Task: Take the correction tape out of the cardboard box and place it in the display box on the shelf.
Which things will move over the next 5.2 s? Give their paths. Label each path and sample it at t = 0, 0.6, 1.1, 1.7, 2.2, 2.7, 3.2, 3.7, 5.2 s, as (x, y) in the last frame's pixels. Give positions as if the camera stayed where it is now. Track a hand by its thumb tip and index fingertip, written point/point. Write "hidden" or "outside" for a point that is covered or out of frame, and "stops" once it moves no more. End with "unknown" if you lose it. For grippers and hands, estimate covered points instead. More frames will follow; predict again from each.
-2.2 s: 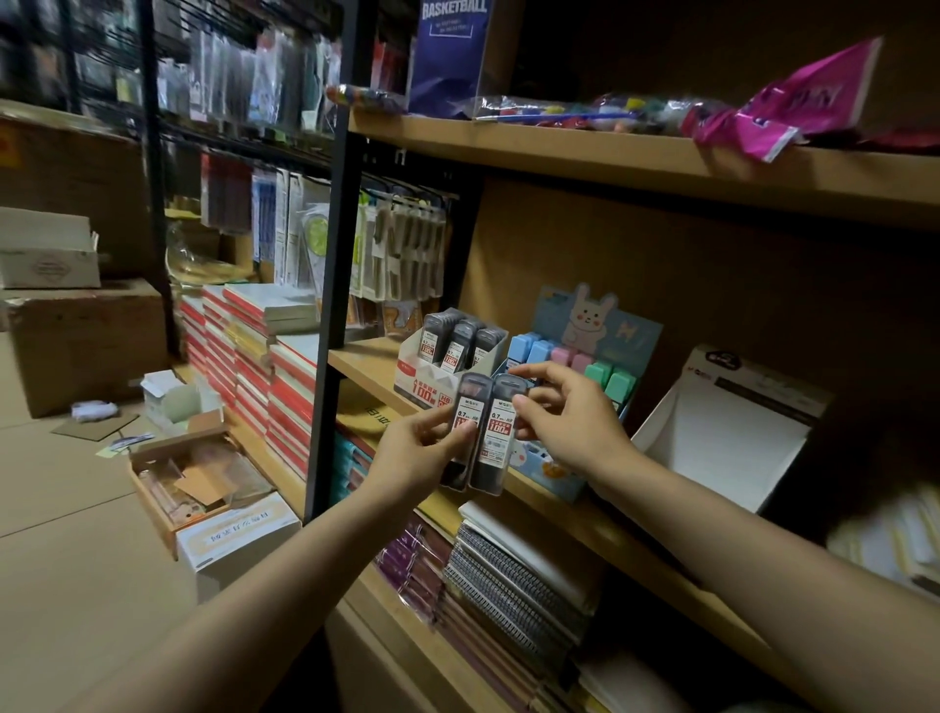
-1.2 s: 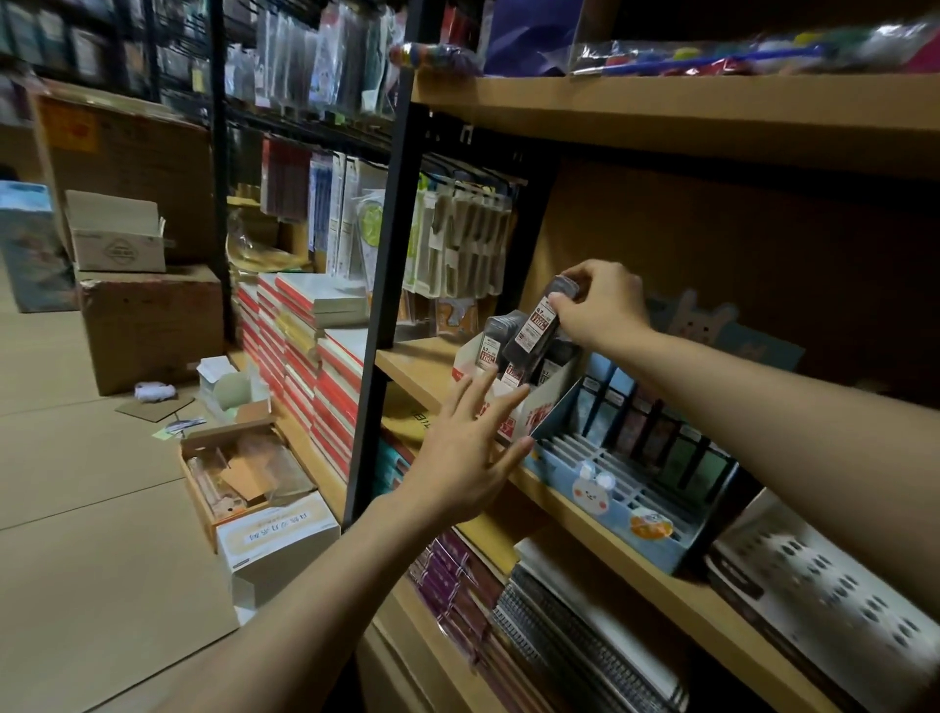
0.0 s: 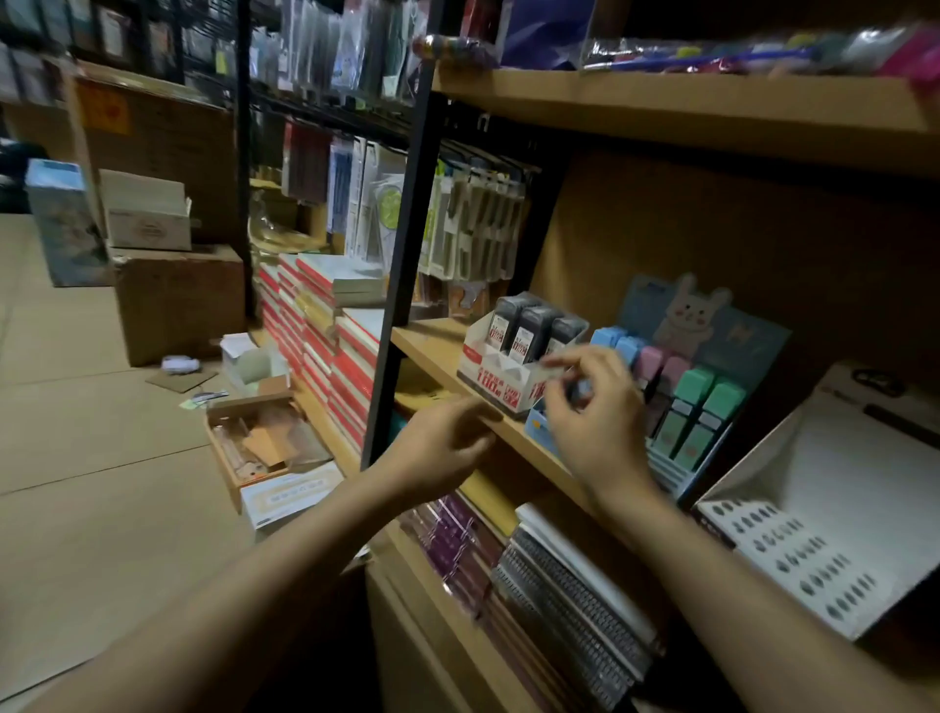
black lead case with white label: hidden hidden hidden hidden outside outside outside (346, 659) (553, 439)
pink lead case: hidden outside outside outside outside outside outside (391, 675) (657, 393)
left hand: (495, 435)/(506, 413) outside outside outside outside outside outside (343, 673)/(346, 645) (554, 435)/(560, 404)
right hand: (554, 376)/(543, 363) outside outside outside outside outside outside (382, 690)/(403, 577) (656, 374)/(673, 357)

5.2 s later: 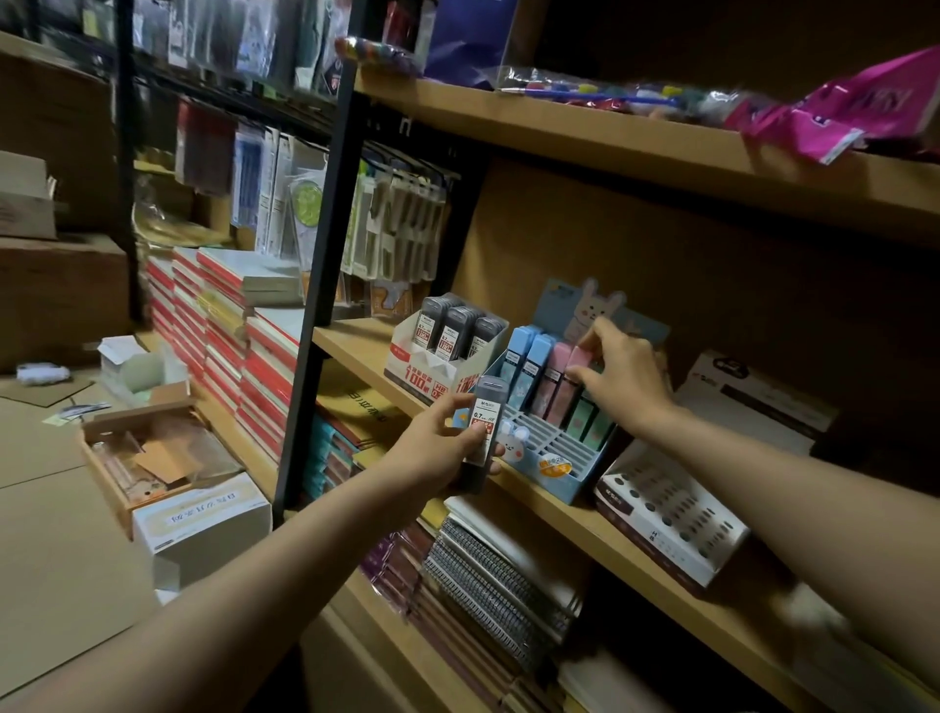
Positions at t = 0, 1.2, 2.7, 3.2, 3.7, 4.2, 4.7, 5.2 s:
black lead case with white label: (480, 431) (464, 307) hidden hidden hidden hidden hidden hidden
left hand: (481, 427)/(485, 399) (451, 395)/(447, 340) outside outside outside outside outside outside
right hand: (567, 369)/(580, 353) (473, 269)/(480, 260) outside outside outside outside outside outside

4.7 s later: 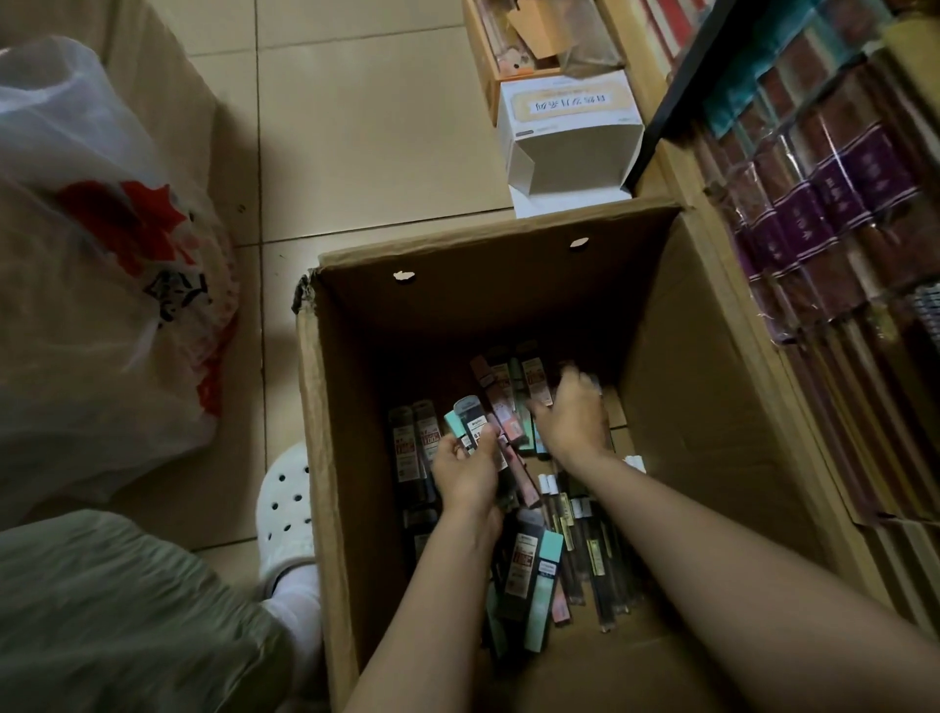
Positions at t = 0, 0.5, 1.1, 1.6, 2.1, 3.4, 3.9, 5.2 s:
green lead case: (460, 434) (478, 443) hidden hidden hidden hidden hidden hidden
black lead case with white label: (479, 432) (504, 455) (486, 439) (498, 427) (752, 252) hidden hidden hidden
black lead case with white label: (538, 385) (536, 450) (518, 448) (532, 441) (809, 310) hidden hidden hidden
blue lead case: (596, 410) (596, 410) (595, 405) (595, 413) (861, 395) hidden hidden hidden
left hand: (489, 430)/(484, 426) (509, 447)/(511, 440) (513, 439)/(506, 425) (529, 430)/(519, 417) (804, 298)/(819, 276) unknown
right hand: (534, 398)/(556, 378) (533, 469)/(542, 445) (594, 434)/(612, 396) (591, 441)/(610, 385) (817, 403)/outside unknown

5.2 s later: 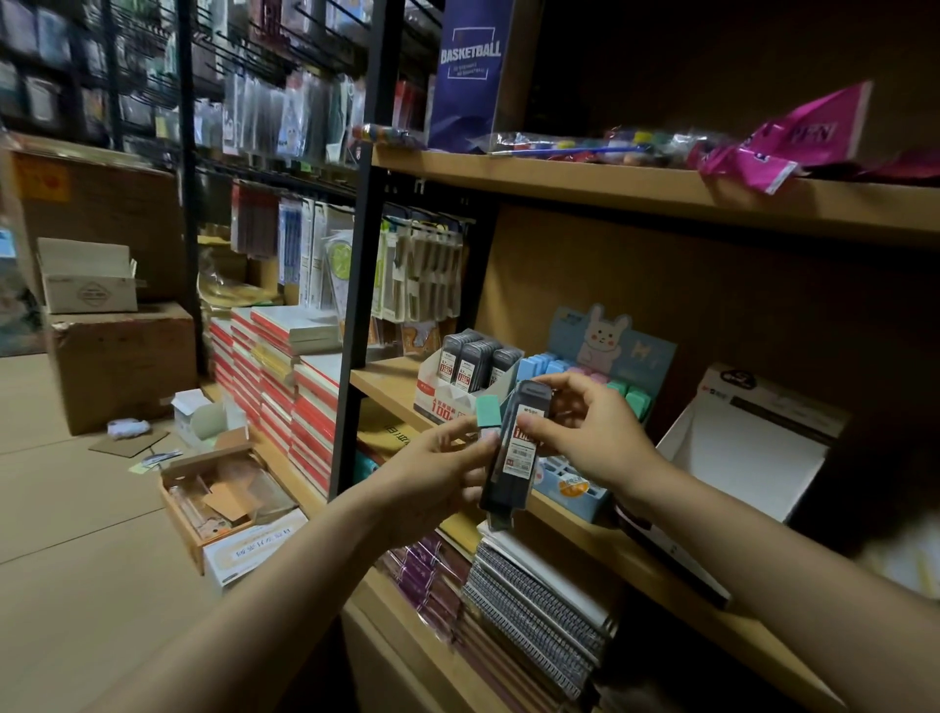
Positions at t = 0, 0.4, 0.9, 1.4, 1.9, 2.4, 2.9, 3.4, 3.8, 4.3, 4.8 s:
green lead case: (488, 423) (477, 409) (432, 403) (448, 405) (444, 406) (481, 428) (593, 417) (613, 425) (616, 429) hidden hidden
black lead case with white label: (508, 448) (503, 422) (508, 342) (498, 355) (492, 375) hidden hidden hidden hidden hidden hidden
black lead case with white label: (520, 448) (510, 422) (514, 342) (502, 354) (495, 376) hidden hidden hidden hidden hidden hidden
left hand: (499, 446)/(515, 421) (501, 436)/(506, 398) (443, 392)/(452, 379) (456, 408)/(463, 387) (452, 406)/(460, 386) (491, 417)/(499, 412) (577, 448)/(565, 429) (570, 520)/(578, 462) (572, 526)/(582, 464) (444, 673)/(452, 656) outside
right hand: (518, 420)/(525, 390) (503, 404)/(506, 378) (524, 316)/(529, 305) (509, 324)/(516, 331) (490, 367)/(497, 349) (501, 368)/(500, 357) (603, 394)/(601, 369) (616, 401)/(616, 384) (600, 405)/(608, 385) (439, 644)/(438, 631) outside

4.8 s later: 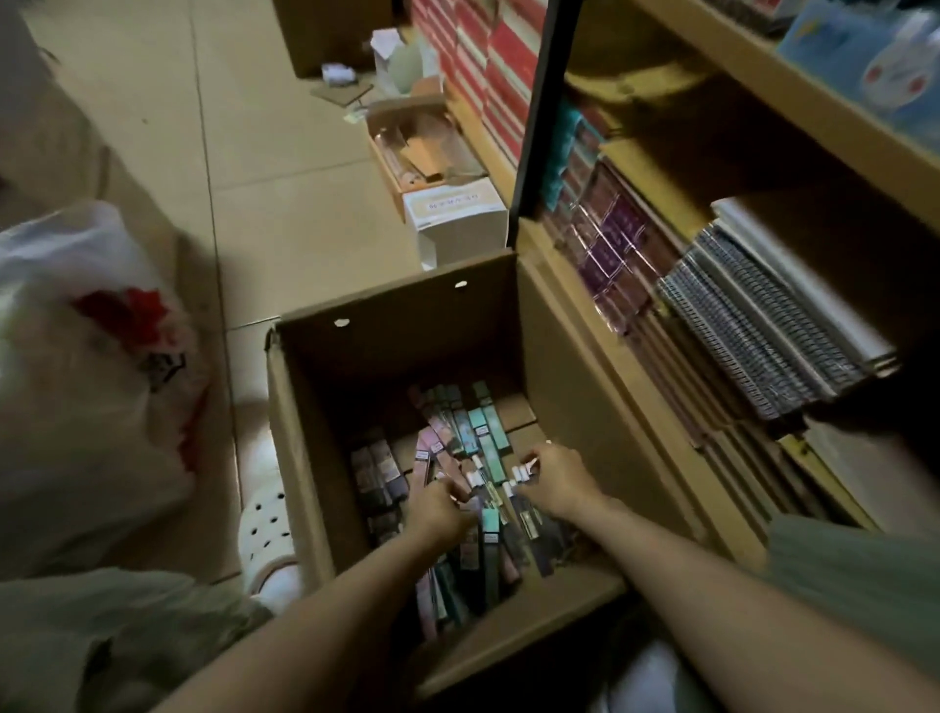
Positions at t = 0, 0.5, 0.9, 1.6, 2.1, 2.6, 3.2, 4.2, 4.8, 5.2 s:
green lead case: (491, 551) (491, 551) (495, 519) (461, 456) (419, 452) (428, 454) (552, 329) (931, 9) outside outside
black lead case with white label: (470, 544) (475, 524) (473, 512) (447, 475) (413, 476) (422, 478) (527, 319) (864, 35) (848, 3) outside
pink lead case: hidden (429, 413) (429, 413) (429, 413) (427, 408) (479, 467) (582, 336) outside outside outside
left hand: (478, 506)/(469, 497) (477, 523)/(460, 498) (483, 519)/(461, 495) (475, 463)/(461, 450) (439, 460)/(426, 455) (446, 469)/(438, 465) (565, 331)/(552, 300) (930, 33)/(930, 7) outside outside
right hand: (512, 486)/(519, 459) (487, 543)/(492, 475) (488, 506)/(502, 472) (462, 448)/(455, 429) (433, 430)/(449, 406) (501, 476)/(498, 469) (571, 403)/(595, 245) unknown

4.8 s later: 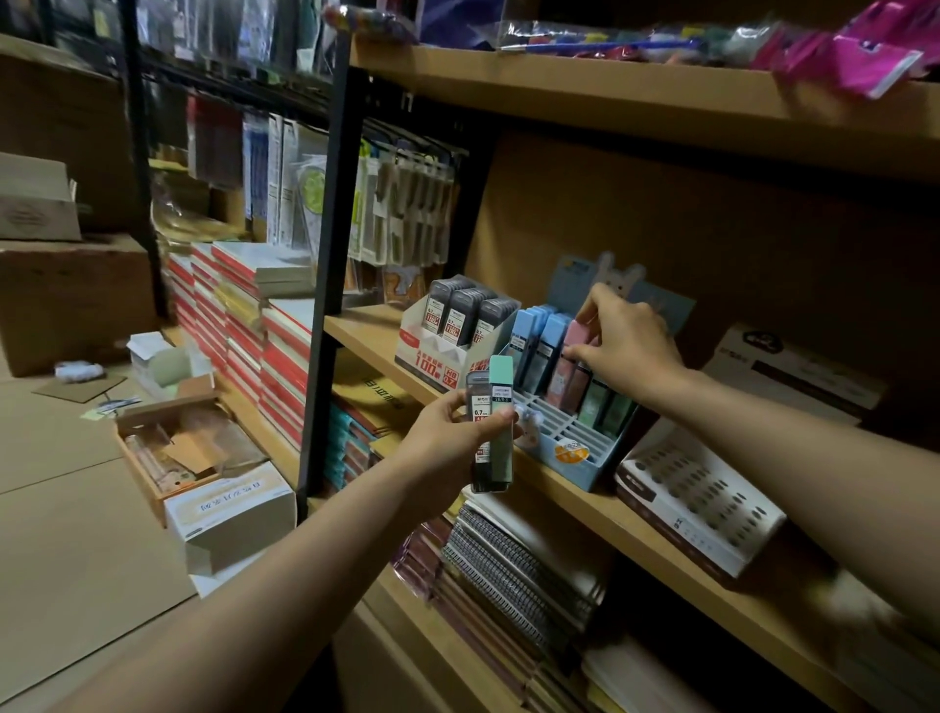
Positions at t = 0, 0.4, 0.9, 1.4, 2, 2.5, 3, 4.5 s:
green lead case: (501, 418) (518, 420) (562, 399) (636, 372) (627, 393) hidden hidden hidden
black lead case with white label: (480, 429) (497, 429) (521, 428) (508, 427) (510, 427) (511, 408) (502, 275) hidden
left hand: (509, 416)/(504, 394) (527, 421)/(521, 397) (541, 405)/(549, 397) (515, 425)/(516, 403) (522, 443)/(512, 394) (508, 410)/(521, 393) (472, 385)/(452, 328) outside
right hand: (562, 352)/(580, 325) (555, 356)/(575, 332) (569, 378)/(581, 346) (644, 344)/(660, 319) (630, 385)/(646, 370) (530, 365)/(536, 342) (513, 246)/(523, 231) outside

